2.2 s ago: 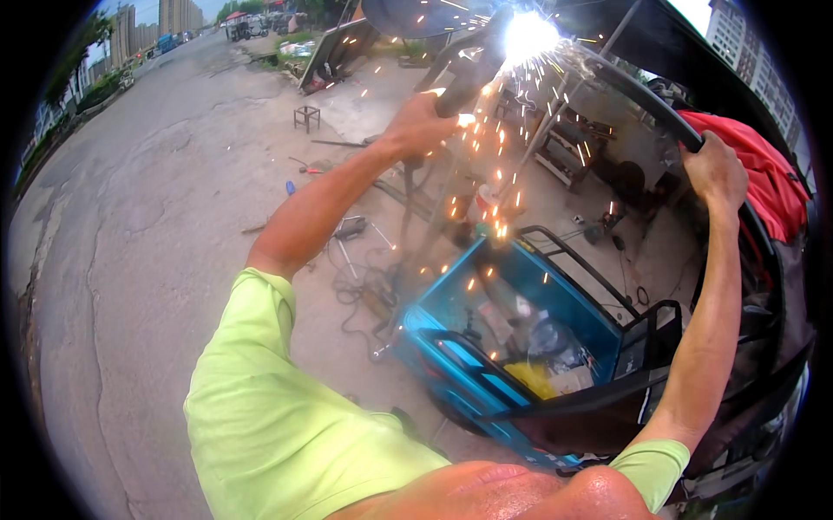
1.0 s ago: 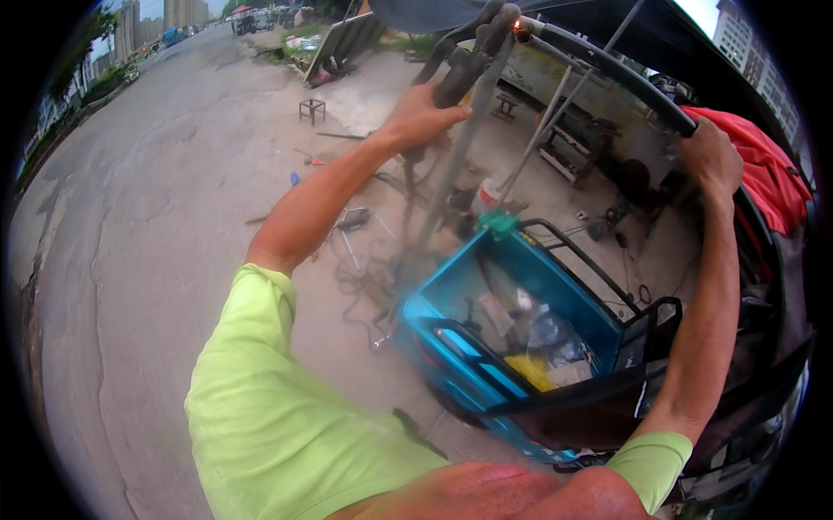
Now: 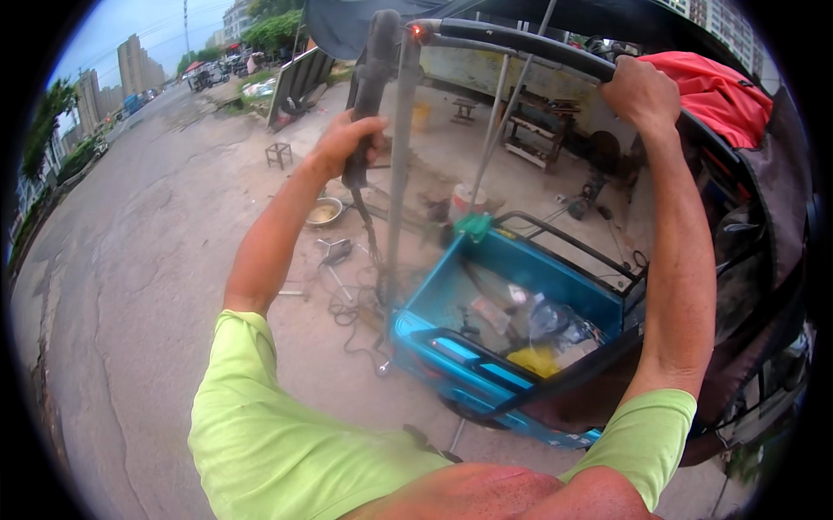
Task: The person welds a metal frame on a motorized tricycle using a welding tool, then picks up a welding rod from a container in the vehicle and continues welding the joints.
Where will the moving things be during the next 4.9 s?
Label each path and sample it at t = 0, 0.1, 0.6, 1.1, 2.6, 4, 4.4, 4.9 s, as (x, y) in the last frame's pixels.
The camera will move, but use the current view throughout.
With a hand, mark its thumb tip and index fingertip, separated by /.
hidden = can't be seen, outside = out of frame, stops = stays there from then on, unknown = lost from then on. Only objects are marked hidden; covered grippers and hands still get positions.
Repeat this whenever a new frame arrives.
left hand: (387, 120)/(378, 127) (389, 121)/(378, 127) (387, 124)/(372, 129) (387, 128)/(378, 127) (383, 118)/(364, 109) (382, 122)/(365, 110) (376, 122)/(374, 126) (383, 121)/(374, 124)

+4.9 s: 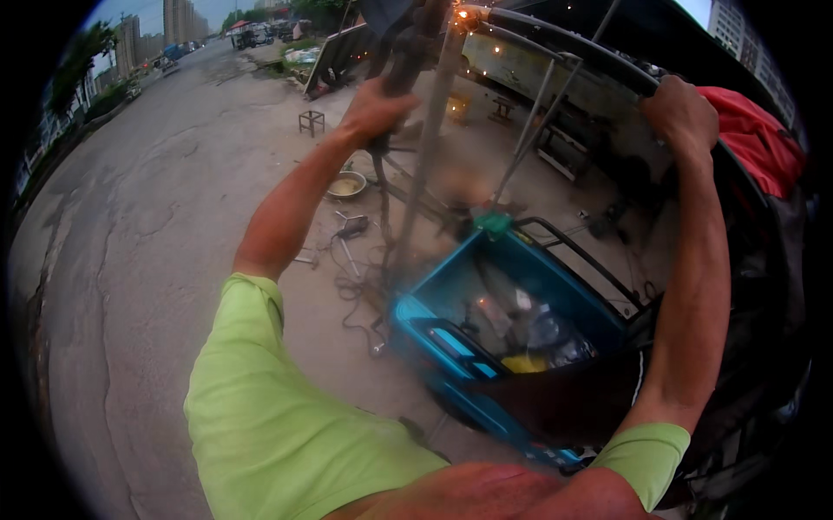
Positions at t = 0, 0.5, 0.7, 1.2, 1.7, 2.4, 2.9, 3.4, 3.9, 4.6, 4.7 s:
black welding electrode holder with cable: (404, 68) (408, 70) (410, 71) (407, 82) (403, 88) (411, 73) (414, 75) (421, 75) (421, 75) (415, 72) (414, 72)
left hand: (418, 99)/(409, 101) (418, 102)/(410, 107) (421, 103)/(410, 110) (425, 102)/(416, 101) (423, 101)/(416, 101) (427, 100)/(417, 101) (428, 104)/(420, 110) (434, 106)/(426, 109) (435, 102)/(430, 102) (432, 109)/(428, 95) (430, 107)/(425, 105)

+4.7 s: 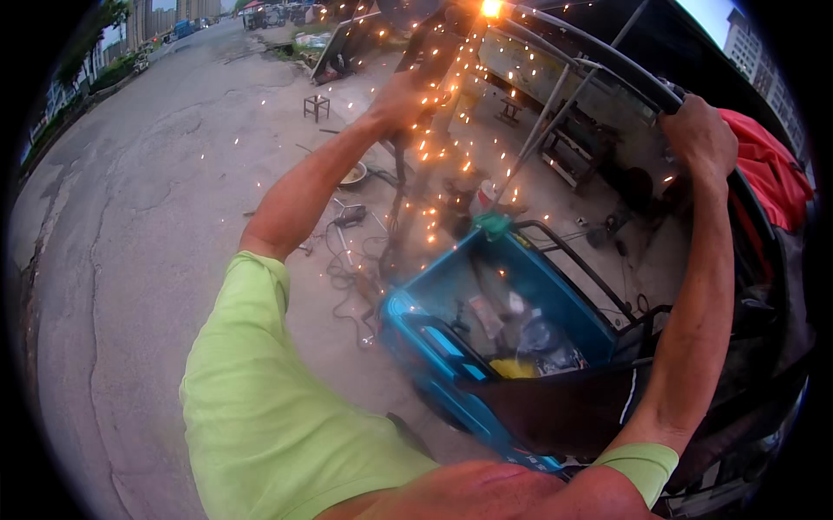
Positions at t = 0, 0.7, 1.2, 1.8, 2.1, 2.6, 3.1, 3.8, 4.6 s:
black welding electrode holder with cable: (429, 62) (435, 70) (441, 68) (444, 68) (446, 69) (445, 72) (434, 76) (435, 75) (441, 66)
left hand: (443, 100)/(438, 97) (448, 98)/(439, 98) (453, 99)/(441, 100) stops

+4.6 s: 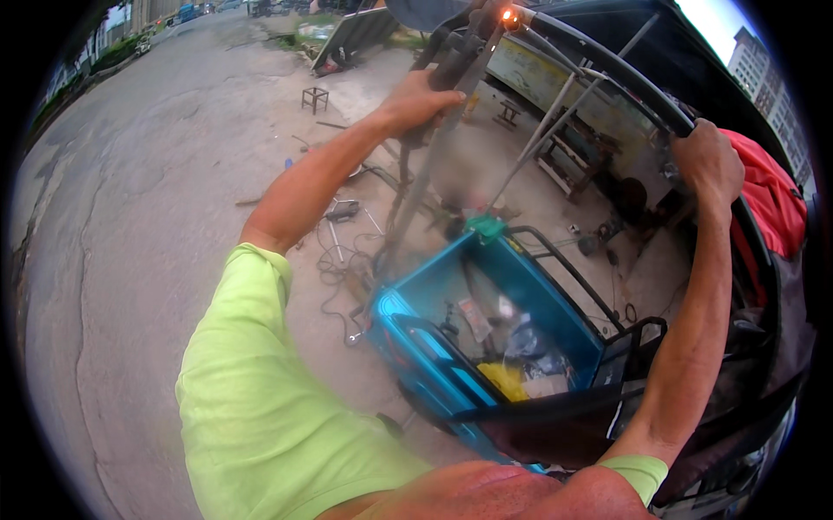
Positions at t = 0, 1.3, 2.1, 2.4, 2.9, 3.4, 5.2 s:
black welding electrode holder with cable: (450, 68) (451, 65) (453, 64) (442, 67) (437, 64) (448, 60) (419, 73)
left hand: (462, 98)/(452, 99) (453, 94)/(442, 88) (449, 89)/(435, 72) (452, 95)/(442, 89) (452, 91)/(441, 89) (456, 90)/(447, 95) (428, 108)/(418, 112)

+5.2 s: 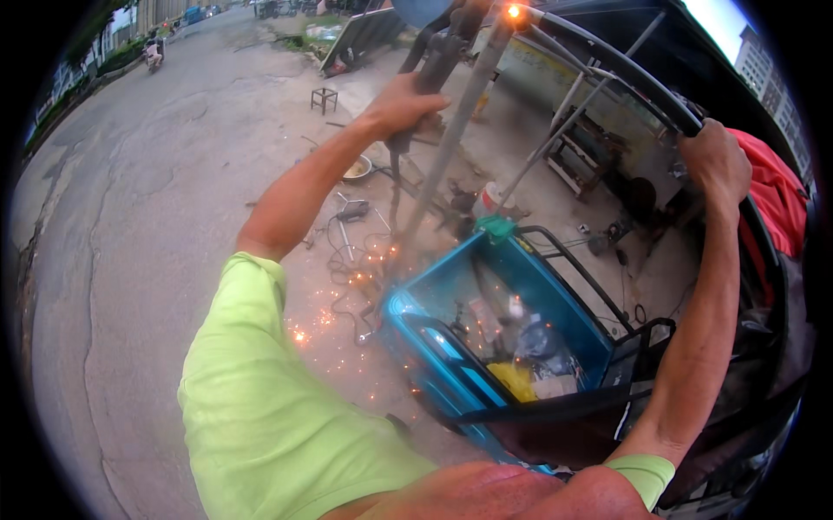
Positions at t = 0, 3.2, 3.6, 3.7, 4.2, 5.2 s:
black welding electrode holder with cable: (436, 68) hidden (104, 215) (114, 216) (48, 175) (72, 275)

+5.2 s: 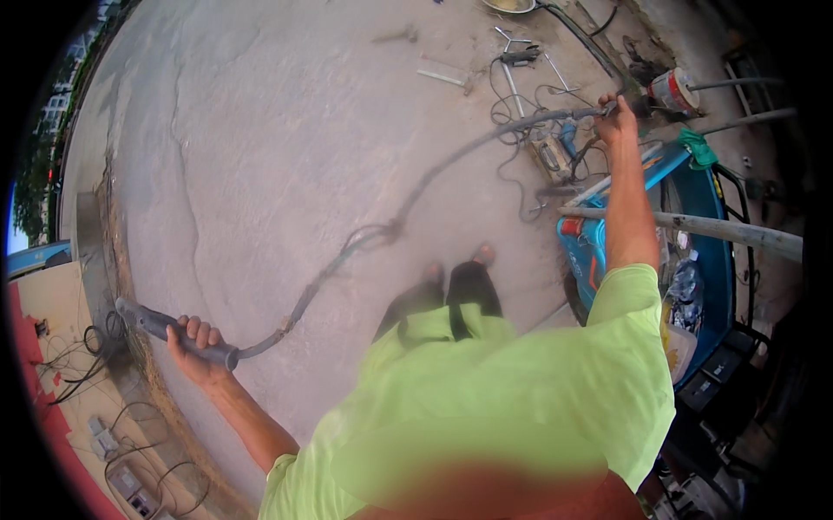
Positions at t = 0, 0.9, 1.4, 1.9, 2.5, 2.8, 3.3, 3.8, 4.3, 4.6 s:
black welding electrode holder with cable: (172, 330) (298, 238) (251, 245) (301, 218) (369, 208) (373, 221) (316, 243) (371, 279) (406, 264) (419, 276)
left hand: (167, 331)/(181, 325) (303, 237)/(317, 242) (269, 247)/(277, 249) (330, 235)/(331, 237) (374, 233)/(357, 214) (397, 233)/(390, 228) (330, 246)/(323, 249) (383, 281)/(375, 283) (418, 272)/(407, 271) (431, 284)/(419, 283)
right hand: (616, 101)/(606, 98) (631, 74)/(624, 70) (443, 138)/(450, 137) (351, 280)/(350, 250) (368, 280)/(381, 272) (379, 290)/(396, 281) (511, 336)/(514, 321) (635, 283)/(630, 278) (662, 251)/(657, 252) (662, 255)/(661, 255)

